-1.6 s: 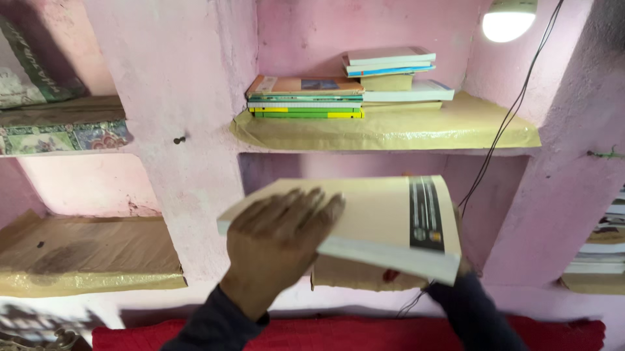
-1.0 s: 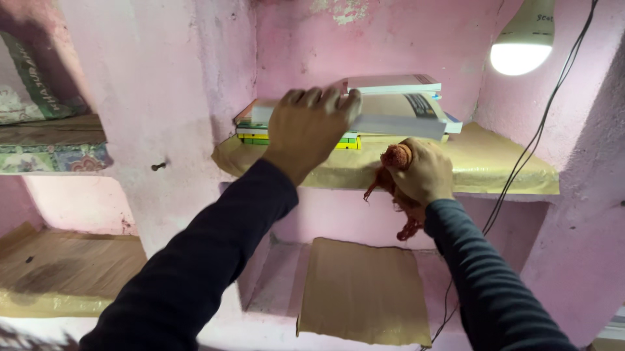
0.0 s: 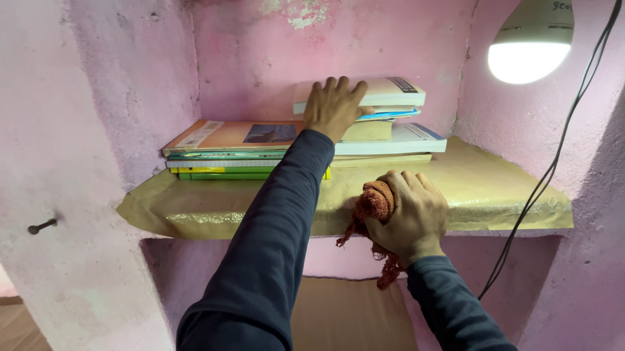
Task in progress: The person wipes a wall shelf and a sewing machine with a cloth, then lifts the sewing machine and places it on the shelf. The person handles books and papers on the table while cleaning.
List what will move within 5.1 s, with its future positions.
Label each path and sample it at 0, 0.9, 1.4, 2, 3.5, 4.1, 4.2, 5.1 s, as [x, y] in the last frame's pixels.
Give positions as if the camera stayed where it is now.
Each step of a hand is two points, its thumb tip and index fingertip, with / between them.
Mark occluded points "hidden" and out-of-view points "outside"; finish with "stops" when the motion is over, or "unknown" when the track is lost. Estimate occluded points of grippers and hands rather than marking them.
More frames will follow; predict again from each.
thick cream paperback with black stripe: [371, 94] [368, 99] [385, 101] [394, 106] [398, 111] hidden hidden hidden
rust-orange cleaning cloth: [376, 209] [382, 212] [385, 213] [386, 218] [389, 214] [408, 306] outside outside
left hand: [374, 110]/[356, 89] [337, 93]/[304, 106] [355, 107]/[328, 109] [372, 115]/[344, 98] [366, 159]/[339, 124] outside/[308, 308] outside/[309, 350] outside
right hand: [365, 204]/[381, 185] [372, 209]/[385, 190] [374, 208]/[389, 190] [377, 212]/[390, 192] [377, 207]/[396, 192] [399, 300]/[407, 269] outside/[419, 345] outside

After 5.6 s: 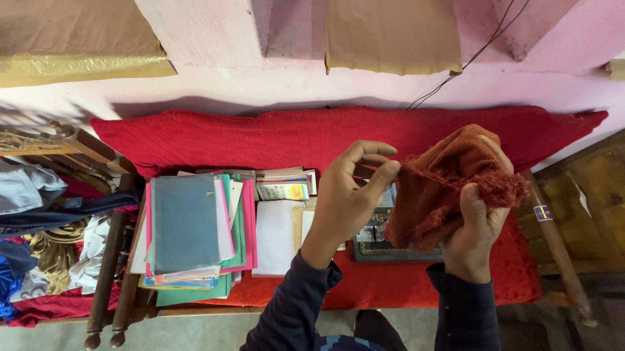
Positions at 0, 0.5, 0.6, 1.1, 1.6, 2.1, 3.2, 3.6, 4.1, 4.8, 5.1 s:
rust-orange cleaning cloth: [449, 185] [471, 155] [459, 152] [387, 152] [374, 172] [372, 179] [373, 176] [371, 166] [420, 169] [462, 196] [463, 201]
thin yellow and blue book: [388, 197] [388, 197] [388, 197] [388, 197] [388, 197] [388, 197] [358, 156] [372, 141] [418, 138] outside hidden
left hand: [397, 163]/[394, 153] [418, 143]/[411, 139] [418, 144]/[410, 139] [376, 167]/[371, 165] [363, 193]/[360, 191] [357, 200]/[348, 196] [360, 188]/[359, 187] [363, 190]/[368, 181] [406, 196]/[413, 173] [443, 205]/[437, 193] [444, 205]/[442, 197]
right hand: [465, 186]/[482, 149] [475, 136]/[482, 119] [458, 137]/[465, 119] [383, 168]/[380, 140] [375, 184]/[369, 162] [370, 188]/[368, 169] [372, 185]/[369, 165] [362, 186]/[360, 165] [412, 176]/[414, 149] [451, 202]/[454, 189] [453, 208]/[459, 190]

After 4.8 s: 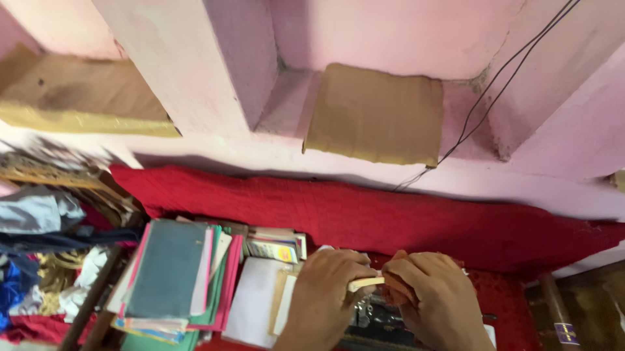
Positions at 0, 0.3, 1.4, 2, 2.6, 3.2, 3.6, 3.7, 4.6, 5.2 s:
rust-orange cleaning cloth: [398, 281] [382, 285] [403, 282] [414, 225] [441, 22] outside outside outside outside outside
thin yellow and blue book: [371, 282] [344, 306] [369, 292] [381, 240] [238, 1] outside outside outside outside hidden
left hand: [372, 286]/[367, 273] [362, 285]/[355, 276] [377, 267]/[376, 255] [362, 226]/[369, 192] [223, 16]/[223, 32] unknown
right hand: [389, 286]/[391, 272] [375, 291]/[378, 273] [399, 289]/[389, 250] [408, 230]/[400, 224] [421, 11]/outside outside outside outside outside outside

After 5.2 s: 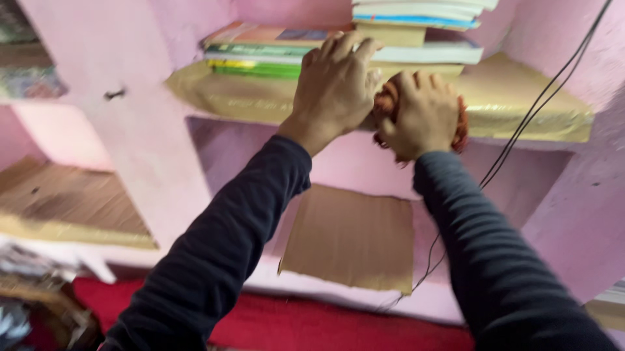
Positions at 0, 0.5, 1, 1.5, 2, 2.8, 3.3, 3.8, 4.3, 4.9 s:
rust-orange cleaning cloth: [395, 109] [384, 237] [402, 345] outside outside outside outside outside outside outside
left hand: [373, 74]/[375, 43] [370, 235]/[354, 187] outside/[379, 324] outside outside outside outside outside outside outside
right hand: [385, 112]/[398, 90] [380, 234]/[379, 201] [394, 350]/[421, 313] outside/[358, 343] outside outside outside outside outside outside

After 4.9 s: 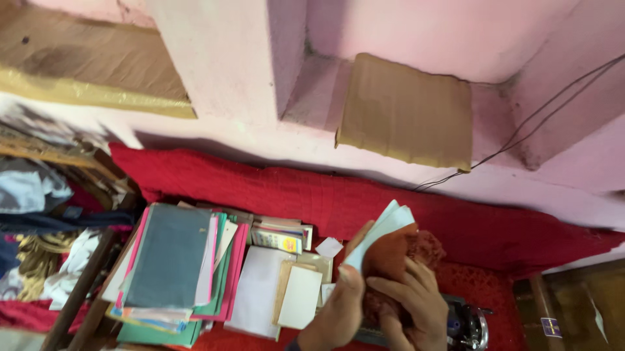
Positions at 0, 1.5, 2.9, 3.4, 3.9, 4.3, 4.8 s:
rust-orange cleaning cloth: [398, 261] [439, 267] [387, 228] [413, 202] [371, 224] [381, 221] [421, 247]
small pale blue booklet: [379, 234] [392, 268] [356, 220] [376, 268] [335, 217] [351, 203] [365, 231]
left hand: [349, 276]/[382, 228] [354, 227]/[387, 227] [335, 223]/[387, 219] [358, 236]/[390, 230] [326, 223]/[373, 211] [315, 205]/[362, 186] [342, 215]/[377, 202]
right hand: [390, 305]/[381, 277] [434, 249]/[430, 224] [370, 259]/[367, 224] [408, 200]/[411, 181] [355, 255]/[363, 209] [368, 243]/[375, 204] [431, 221]/[421, 204]

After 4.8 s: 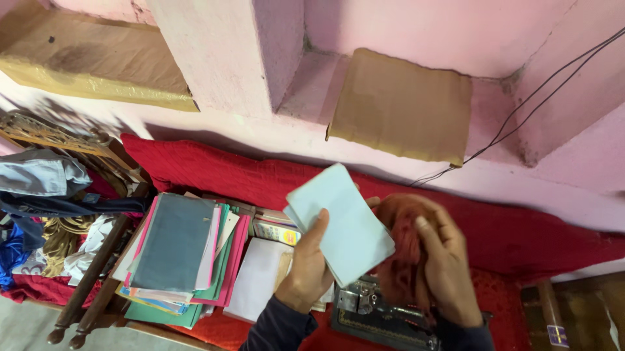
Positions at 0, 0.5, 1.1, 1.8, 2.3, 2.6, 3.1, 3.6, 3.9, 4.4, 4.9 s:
rust-orange cleaning cloth: [405, 244] [391, 270] [427, 220] [495, 124] [495, 94] [509, 104] [515, 133] [531, 156] [514, 181] [527, 183] [406, 237]
small pale blue booklet: [340, 224] [353, 251] [364, 232] hidden hidden outside outside hidden hidden hidden hidden
left hand: [322, 210]/[360, 199] [319, 212]/[365, 194] [282, 193]/[329, 150] [498, 34]/outside outside outside outside outside outside [509, 236]/[493, 170] [400, 265]/[397, 229]
right hand: [415, 218]/[407, 201] [377, 249]/[370, 233] [379, 221]/[374, 202] [546, 87]/[561, 42] [523, 73]/[539, 35] [531, 74]/[541, 42] [547, 93]/[545, 67] [563, 125]/[550, 100] [582, 164]/[554, 125] [572, 211]/[564, 153] [421, 239]/[423, 205]

